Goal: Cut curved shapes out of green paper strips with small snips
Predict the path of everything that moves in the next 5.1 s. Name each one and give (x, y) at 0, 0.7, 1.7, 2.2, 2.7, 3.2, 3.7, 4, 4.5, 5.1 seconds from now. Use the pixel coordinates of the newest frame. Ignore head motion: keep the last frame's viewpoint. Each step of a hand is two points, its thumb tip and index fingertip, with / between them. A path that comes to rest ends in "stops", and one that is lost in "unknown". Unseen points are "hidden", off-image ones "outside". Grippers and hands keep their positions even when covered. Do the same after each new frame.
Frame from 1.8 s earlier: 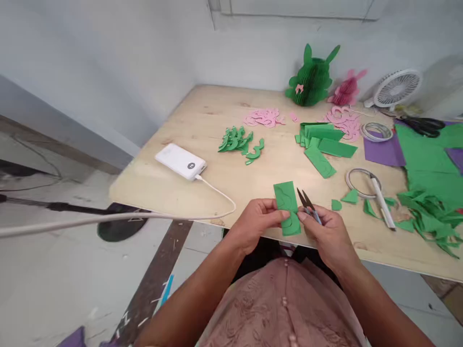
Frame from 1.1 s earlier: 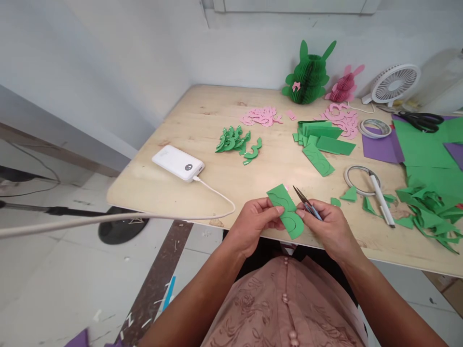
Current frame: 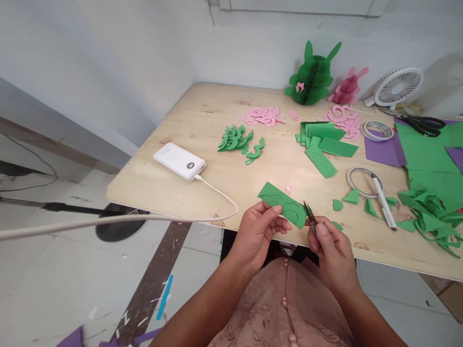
green paper strip with drawn curves: (283, 204) (288, 209) (284, 210) (288, 221) stops
small blue-handled snips: (312, 220) (313, 226) (323, 219) (310, 205) (313, 204) stops
left hand: (286, 207)/(281, 211) (289, 211)/(290, 212) (284, 207)/(280, 215) (292, 216)/(285, 224) (291, 212)/(283, 221) (290, 212)/(282, 222) (293, 211)/(287, 220) (295, 212)/(288, 221) (295, 212)/(288, 221) (299, 222)/(294, 226)
right hand: (316, 224)/(304, 225) (317, 224)/(304, 233) (325, 213)/(310, 216) (296, 210)/(296, 211) (296, 208)/(300, 212) (297, 210)/(302, 215) (298, 211)/(306, 218) (299, 210)/(307, 221) (299, 210)/(308, 220) (300, 208)/(312, 220)

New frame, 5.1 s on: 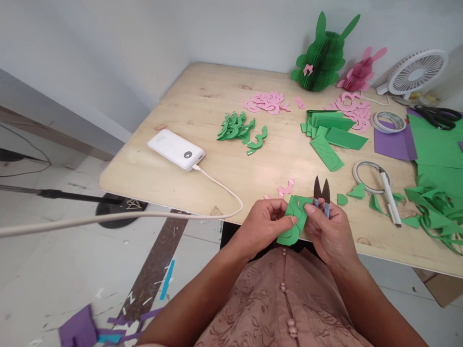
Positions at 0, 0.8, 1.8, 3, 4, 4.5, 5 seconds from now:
green paper strip with drawn curves: (294, 220) (291, 214) (297, 204) (284, 206) (293, 217) (298, 197) (293, 200)
small blue-handled snips: (322, 199) (321, 203) (334, 196) (326, 200) (321, 207) (318, 207) (316, 209)
left hand: (305, 219)/(298, 222) (296, 215)/(288, 221) (271, 224)/(273, 228) (285, 207)/(281, 213) (286, 209)/(286, 206) (291, 197)/(290, 203) (289, 202)/(286, 206)
right hand: (306, 204)/(317, 216) (307, 210)/(315, 219) (318, 200)/(322, 207) (320, 203)/(313, 212) (307, 219)/(318, 225) (299, 212)/(299, 211) (300, 214)/(297, 216)

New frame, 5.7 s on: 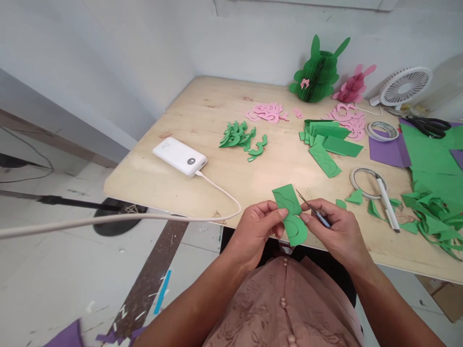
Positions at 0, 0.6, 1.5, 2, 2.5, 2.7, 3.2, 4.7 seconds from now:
green paper strip with drawn curves: (290, 214) (288, 209) (291, 214) (295, 217) (296, 216) (297, 218) (300, 221) (305, 222)
small blue-handled snips: (314, 210) (322, 241) (315, 234) (314, 231) (311, 227) (312, 228) (312, 226) hidden
left hand: (292, 209)/(286, 218) (285, 204)/(277, 216) (290, 207)/(288, 220) (296, 211)/(291, 223) (299, 212)/(294, 223) (301, 213)/(294, 224) (299, 215)/(299, 222) (310, 222)/(303, 237)
right hand: (301, 215)/(297, 214) (333, 248)/(308, 250) (317, 236)/(312, 255) (315, 232)/(323, 258) (312, 228)/(322, 252) (313, 228)/(316, 253) (314, 229)/(305, 252) (309, 229)/(321, 254)

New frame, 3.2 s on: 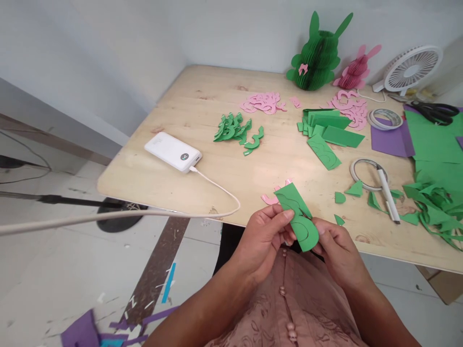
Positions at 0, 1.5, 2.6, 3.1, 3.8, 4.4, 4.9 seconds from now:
small blue-handled snips: (310, 221) hidden hidden hidden (309, 233) stops
left hand: (296, 210)/(296, 217) (307, 217)/(300, 233) (305, 218)/(299, 226) (305, 217)/(302, 219) (305, 215)/(305, 225) stops
right hand: (312, 224)/(302, 247) (307, 224)/(319, 249) (309, 228)/(294, 232) (308, 225)/(318, 253) (305, 223)/(314, 253) (308, 223)/(314, 251) (306, 223)/(318, 249)

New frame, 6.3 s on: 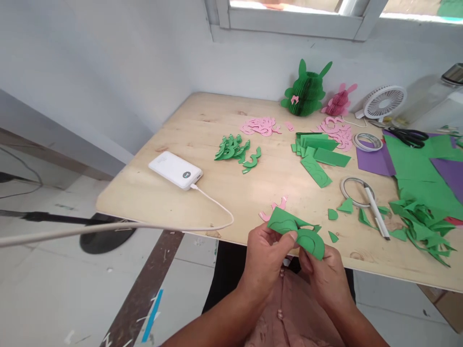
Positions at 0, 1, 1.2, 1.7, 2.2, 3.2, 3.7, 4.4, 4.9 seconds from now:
left hand: (303, 231)/(298, 238) (302, 228)/(299, 232) (303, 229)/(300, 231) (300, 224)/(298, 225) (293, 220)/(297, 222) (296, 223)/(298, 227) stops
right hand: (300, 242)/(312, 270) (301, 237)/(299, 260) (301, 238)/(305, 264) (298, 237)/(300, 258) (301, 235)/(304, 260) (303, 235)/(305, 260) (303, 235)/(307, 262) (303, 234)/(298, 256) (304, 234)/(301, 258)

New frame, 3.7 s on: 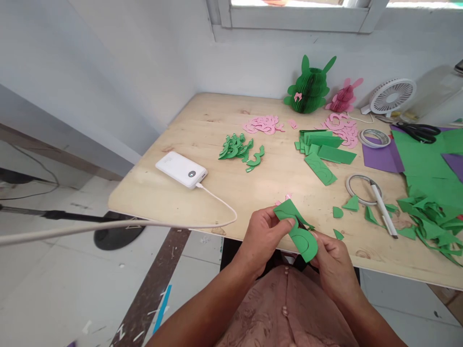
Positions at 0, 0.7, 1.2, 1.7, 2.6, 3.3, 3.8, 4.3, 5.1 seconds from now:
green paper strip with drawn curves: (297, 228) (296, 228) (295, 229) (295, 227) (293, 229) (292, 232) (290, 233) (291, 232) (287, 235)
right hand: (307, 232)/(311, 259) (307, 231)/(303, 254) (308, 231)/(305, 255) (307, 231)/(304, 253) (306, 233)/(309, 258) (306, 235)/(317, 261) (305, 235)/(307, 259) (305, 235)/(309, 260) (304, 236)/(294, 250)

